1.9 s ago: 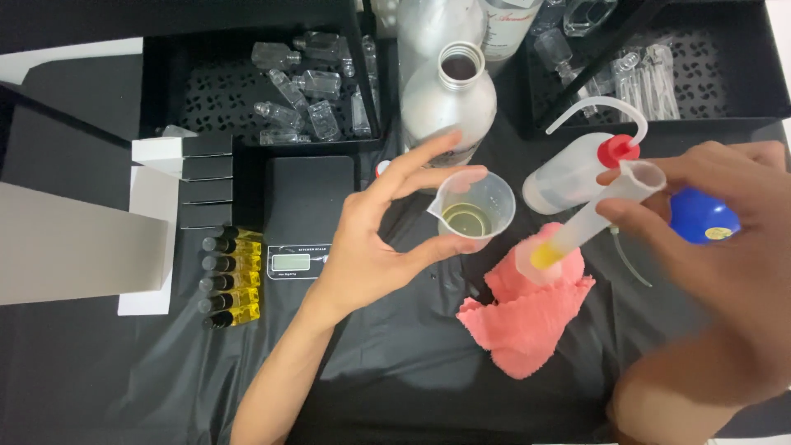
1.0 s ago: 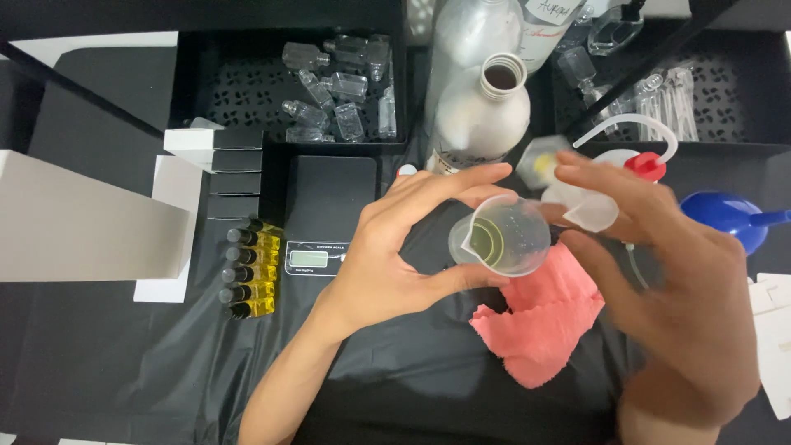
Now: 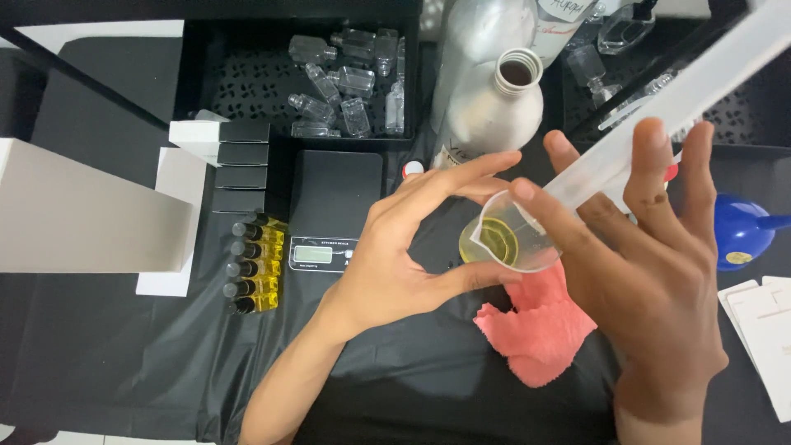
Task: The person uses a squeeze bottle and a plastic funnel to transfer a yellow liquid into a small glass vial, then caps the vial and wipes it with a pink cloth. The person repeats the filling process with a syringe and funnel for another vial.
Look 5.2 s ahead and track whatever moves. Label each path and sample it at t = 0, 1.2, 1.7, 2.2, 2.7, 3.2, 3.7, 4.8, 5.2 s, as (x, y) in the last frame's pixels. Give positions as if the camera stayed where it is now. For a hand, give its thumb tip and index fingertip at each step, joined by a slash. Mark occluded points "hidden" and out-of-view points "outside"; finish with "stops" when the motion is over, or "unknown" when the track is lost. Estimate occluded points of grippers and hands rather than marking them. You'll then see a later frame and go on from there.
small clear plastic beaker: (509, 234) (502, 247) stops
translucent plastic graduated cylinder: (655, 121) (604, 194) (566, 225) (552, 166) (542, 172) (553, 187) (563, 207) (542, 179) (541, 180)
squeeze bottle with red cap: (624, 185) (624, 185) (624, 185) (617, 187) (687, 175) (705, 297) (693, 300) (640, 225) (637, 227)
left hand: (524, 276)/(511, 159) (512, 283)/(536, 203) (536, 253)/(540, 236) (516, 216)/(523, 186) (513, 219)/(512, 184) (518, 226)/(524, 192) (527, 238)/(538, 209) (488, 227)/(505, 194) (491, 229)/(506, 193)
right hand: (547, 174)/(523, 175) (587, 185)/(653, 160) (567, 225)/(602, 181) (589, 206)/(656, 139) (669, 203)/(771, 118) (749, 361)/(704, 229) (747, 363)/(681, 246) (539, 262)/(673, 162) (541, 261)/(672, 162)

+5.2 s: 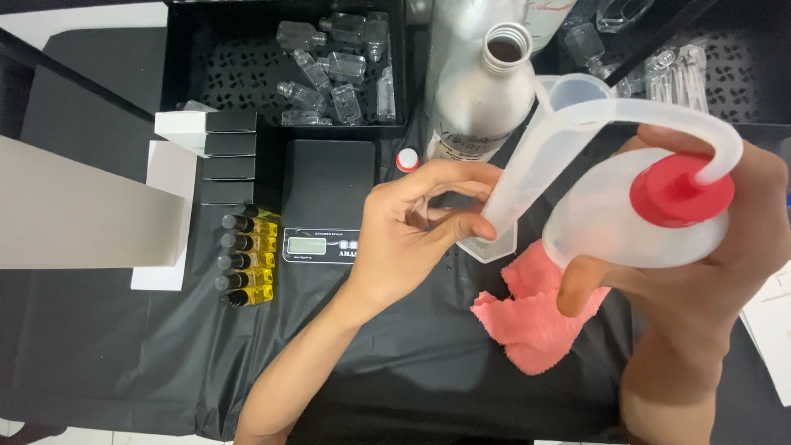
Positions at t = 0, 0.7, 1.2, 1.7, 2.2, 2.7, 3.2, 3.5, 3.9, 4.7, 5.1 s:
translucent plastic graduated cylinder: (533, 164) (538, 167) (538, 166) (537, 167) (538, 166) (537, 166) (536, 166) (536, 167) (536, 165) (519, 197) (527, 207)
squeeze bottle with red cap: (634, 211) (638, 213) (636, 212) (636, 213) (635, 212) (635, 212) (634, 211) (635, 212) (633, 210) (644, 166) (621, 156)
left hand: (482, 217)/(496, 179) (496, 225)/(499, 181) (489, 223)/(497, 182) (485, 221)/(495, 183) (484, 221)/(493, 180) (486, 220)/(493, 179) (481, 215)/(492, 179) (486, 219)/(490, 178) (483, 218)/(491, 177) (504, 230)/(506, 198) (510, 237)/(515, 208)
right hand: (535, 249)/(671, 141) (568, 228)/(641, 161) (570, 226)/(633, 182) (570, 216)/(619, 177) (568, 214)/(648, 153) (567, 220)/(639, 161) (569, 204)/(657, 154) (570, 205)/(654, 153) (577, 200)/(657, 154) (608, 172)/(668, 118) (599, 167)/(639, 122)

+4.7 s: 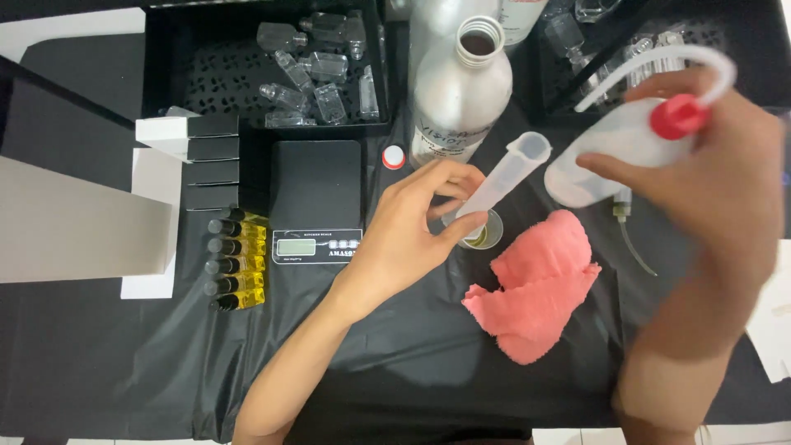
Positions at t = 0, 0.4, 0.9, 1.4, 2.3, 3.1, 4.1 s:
small clear plastic beaker: (482, 230) (482, 230) (482, 230) (482, 230) (474, 210) (481, 228) (479, 225)
translucent plastic graduated cylinder: (497, 187) (505, 196) (517, 194) (599, 156) (604, 207) (602, 177) (555, 189)
squeeze bottle with red cap: (618, 151) (598, 143) (601, 135) stops
left hand: (484, 220)/(484, 189) (490, 227)/(494, 198) (510, 226)/(505, 195) (490, 285)/(498, 178) (482, 245)/(490, 166) (502, 260)/(505, 161) (501, 264)/(485, 172)
right hand: (586, 158)/(640, 103) (578, 154)/(615, 108) (550, 234)/(563, 165) (608, 160)/(621, 140) (617, 188)/(692, 211) (625, 164)/(621, 142) (591, 201)/(553, 181)

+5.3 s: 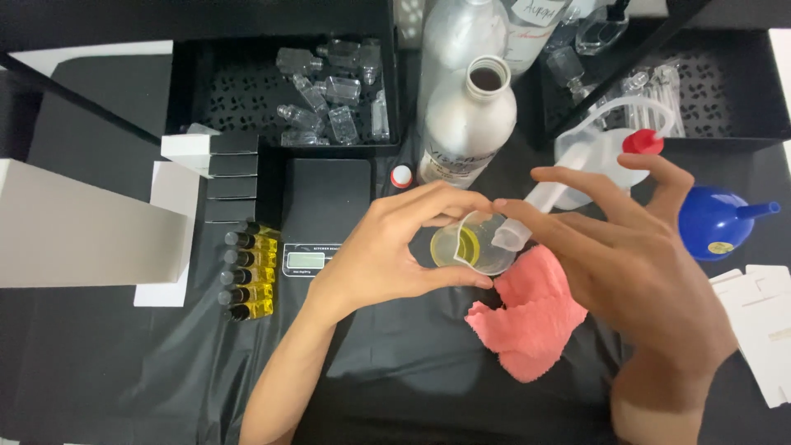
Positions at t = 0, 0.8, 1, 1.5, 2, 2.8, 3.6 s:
small clear plastic beaker: (475, 245) (486, 243) (483, 241) (483, 236) (485, 234) (494, 231) (537, 192)
translucent plastic graduated cylinder: (546, 194) (585, 162) (599, 154) (619, 130) (595, 138) (588, 146) (591, 223)
left hand: (492, 285)/(493, 211) (498, 288)/(502, 210) (496, 285)/(500, 209) (494, 275)/(495, 208) (497, 273)/(498, 204) (508, 265)/(506, 198) (543, 208)/(543, 162)
right hand: (573, 204)/(497, 207) (603, 187)/(500, 201) (599, 180)/(514, 204) (579, 163)/(514, 191) (563, 170)/(511, 202) (585, 156)/(535, 196) (606, 226)/(594, 204)

